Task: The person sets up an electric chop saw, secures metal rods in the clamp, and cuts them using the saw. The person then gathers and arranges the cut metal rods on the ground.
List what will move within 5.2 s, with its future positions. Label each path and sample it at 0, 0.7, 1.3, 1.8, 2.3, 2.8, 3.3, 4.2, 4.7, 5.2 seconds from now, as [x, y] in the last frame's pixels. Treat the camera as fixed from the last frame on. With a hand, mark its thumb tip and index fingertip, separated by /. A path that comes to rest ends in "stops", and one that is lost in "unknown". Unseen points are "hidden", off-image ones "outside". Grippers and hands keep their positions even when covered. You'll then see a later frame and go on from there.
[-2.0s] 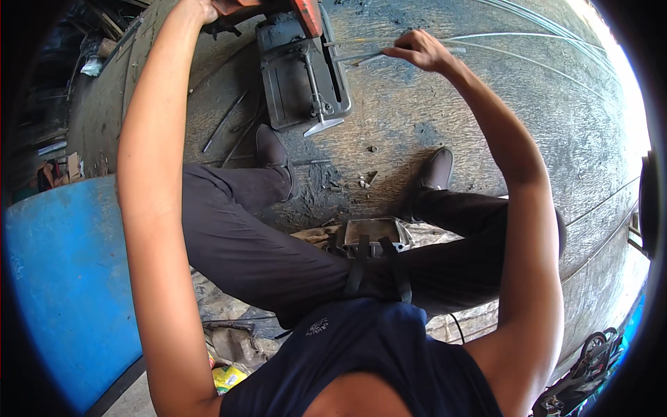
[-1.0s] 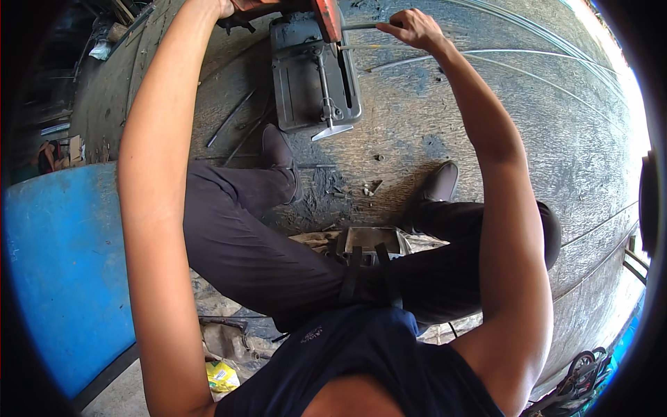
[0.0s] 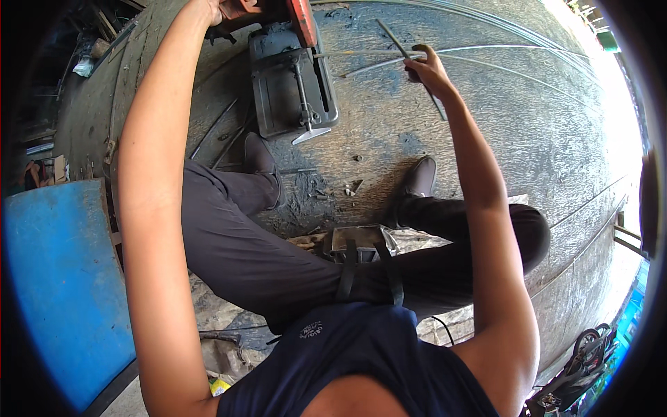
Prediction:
short metal rod: [414, 67] [390, 71] [370, 86] [366, 95] [355, 98] [347, 100] [348, 98] [353, 92] stops
right hand: [407, 59]/[408, 56] [385, 69]/[384, 77] [367, 83]/[363, 77] [361, 82]/[353, 85] [345, 80]/[339, 90] [333, 82]/[334, 94] [333, 84]/[336, 90] [342, 83]/[346, 88] [343, 83]/[346, 86] [338, 84]/[341, 93]

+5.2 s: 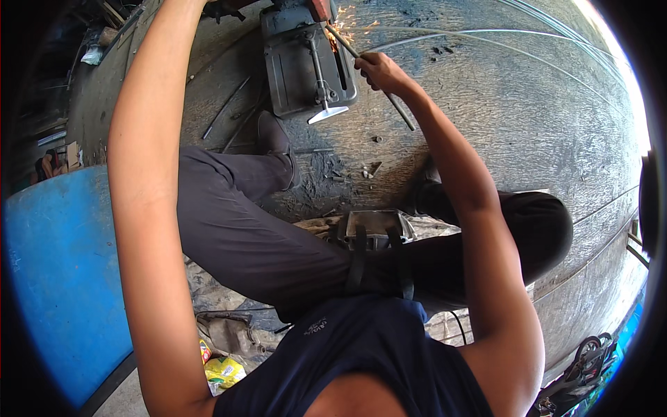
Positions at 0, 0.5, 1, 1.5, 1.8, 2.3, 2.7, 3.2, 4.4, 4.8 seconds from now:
red and black chop saw: [303, 44] [307, 44] [295, 44] [294, 38] [311, 30] [325, 29] [330, 31] [291, 35] [90, 129] [90, 129]
short metal rod: [374, 74] [373, 78] [396, 71] [397, 30] [385, 17] [380, 12] [385, 14] [438, 39] outside outside
left hand: outside outside outside outside outside outside outside outside [173, 14]/[179, 10] outside
right hand: [356, 61]/[360, 71] [355, 58]/[354, 73] [382, 59]/[379, 68] [381, 29]/[389, 31] [368, 17]/[378, 16] [366, 14]/[378, 12] [367, 16]/[381, 16] [428, 45]/[426, 41] outside outside

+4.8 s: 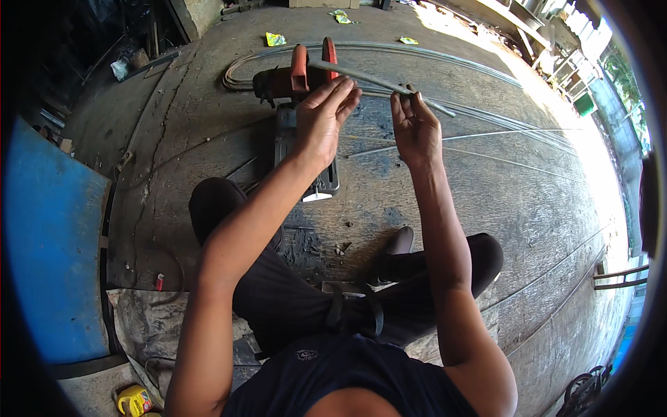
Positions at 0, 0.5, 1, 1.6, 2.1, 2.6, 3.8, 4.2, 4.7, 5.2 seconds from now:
short metal rod: [385, 84] [379, 84] [376, 82] [365, 84] [365, 94] [332, 91] [254, 142] [233, 183] [222, 192] [222, 194]
left hand: [348, 85]/[351, 79] [351, 82]/[356, 76] [342, 77]/[346, 73] [320, 75]/[305, 56] [291, 87]/[299, 88] [271, 85]/[278, 84] [143, 164]/[144, 161] [178, 167]/[177, 163] [179, 200]/[176, 194] [178, 197]/[174, 190]
right hand: [422, 95]/[410, 88] [410, 98]/[401, 93] [413, 98]/[404, 87] [402, 97]/[395, 82] [355, 96]/[350, 84] [339, 95]/[333, 78] [263, 134]/[260, 134] [270, 176]/[269, 180] [261, 191]/[261, 194] [255, 195]/[256, 197]

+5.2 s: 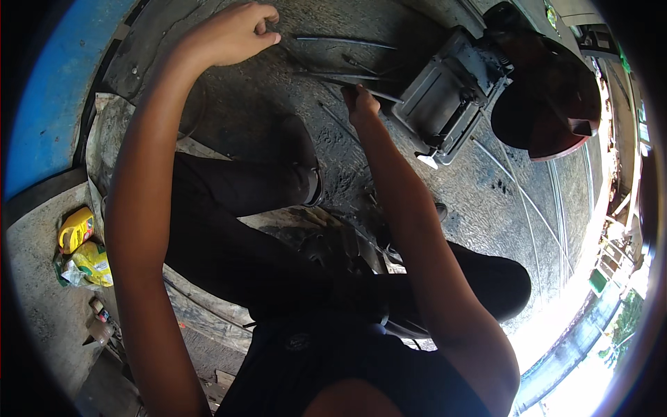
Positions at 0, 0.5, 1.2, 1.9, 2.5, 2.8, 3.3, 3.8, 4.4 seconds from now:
short metal rod: [354, 88] [289, 81] [299, 77] [299, 77] [297, 66] [303, 61] [306, 72] stops
short metal rod: [339, 75] [339, 75] [341, 74] [362, 91] [348, 79] stops
left hand: [274, 37]/[272, 19] [270, 30]/[256, 16] [282, 28]/[260, 13] [283, 25]/[260, 10] [245, 15]/[216, 11] [230, 29]/[211, 21] [244, 26]/[221, 16] stops
right hand: [358, 84]/[356, 86] [307, 96]/[302, 94] [353, 78]/[351, 75] [351, 103]/[350, 102] [302, 86]/[300, 85] [306, 66]/[305, 60] [320, 72]/[316, 63] [315, 78]/[314, 69] [316, 72]/[315, 66]

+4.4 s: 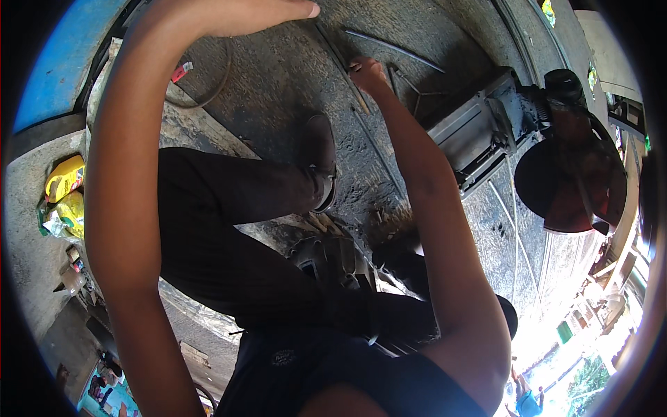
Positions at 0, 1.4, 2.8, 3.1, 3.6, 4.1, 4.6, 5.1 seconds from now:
short metal rod: [343, 69] [340, 53] [305, 32] stops
short metal rod: [378, 152] [378, 152] [317, 68] [294, 28] stops
short metal rod: [396, 48] [396, 48] [396, 48] [396, 48] [396, 48] [394, 48] [311, 52] [309, 46]
short metal rod: [351, 63] [349, 47] [313, 39] stops
left hand: [319, 11]/outside [331, 13]/outside outside outside [275, 5]/outside [268, 19]/outside [252, 22]/[252, 3] [229, 42]/[224, 22]
right hand: [352, 70]/[352, 63] [336, 45]/[341, 38] [327, 79]/[325, 74] [302, 89]/[303, 85] [371, 53]/[370, 50] [396, 52]/[395, 45] [306, 56]/[306, 50] [309, 51]/[309, 45]

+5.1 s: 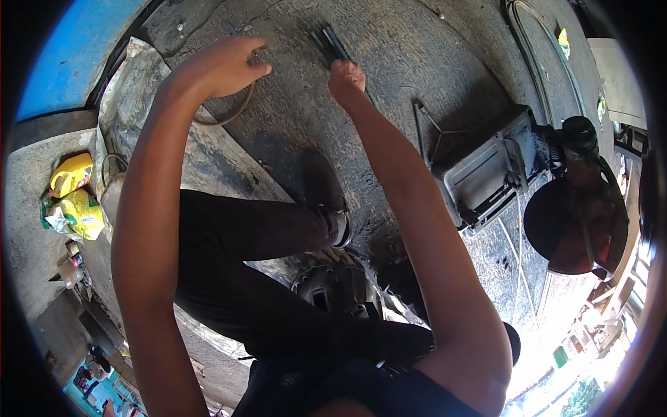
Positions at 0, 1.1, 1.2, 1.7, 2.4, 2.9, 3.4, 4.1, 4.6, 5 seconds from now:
short metal rod: [347, 57] [357, 72] [355, 72] [356, 72] [358, 71] [359, 71] [356, 71] hidden hidden hidden
left hand: [265, 66]/[259, 41] [280, 60]/[275, 32] [278, 60]/[273, 32] [284, 61]/[277, 34] [287, 61]/[281, 32] [290, 60]/[283, 31] [289, 62]/[283, 34] [334, 55]/[334, 21] [441, 151]/[457, 113] [503, 178]/[519, 139]
right hand: [338, 78]/[338, 71] [369, 84]/[367, 77] [368, 81]/[366, 75] [363, 82]/[363, 74] [365, 84]/[366, 75] [367, 83]/[367, 75] [366, 83]/[364, 76] [361, 150]/[361, 142] [395, 232]/[395, 240] [472, 240]/[470, 237]

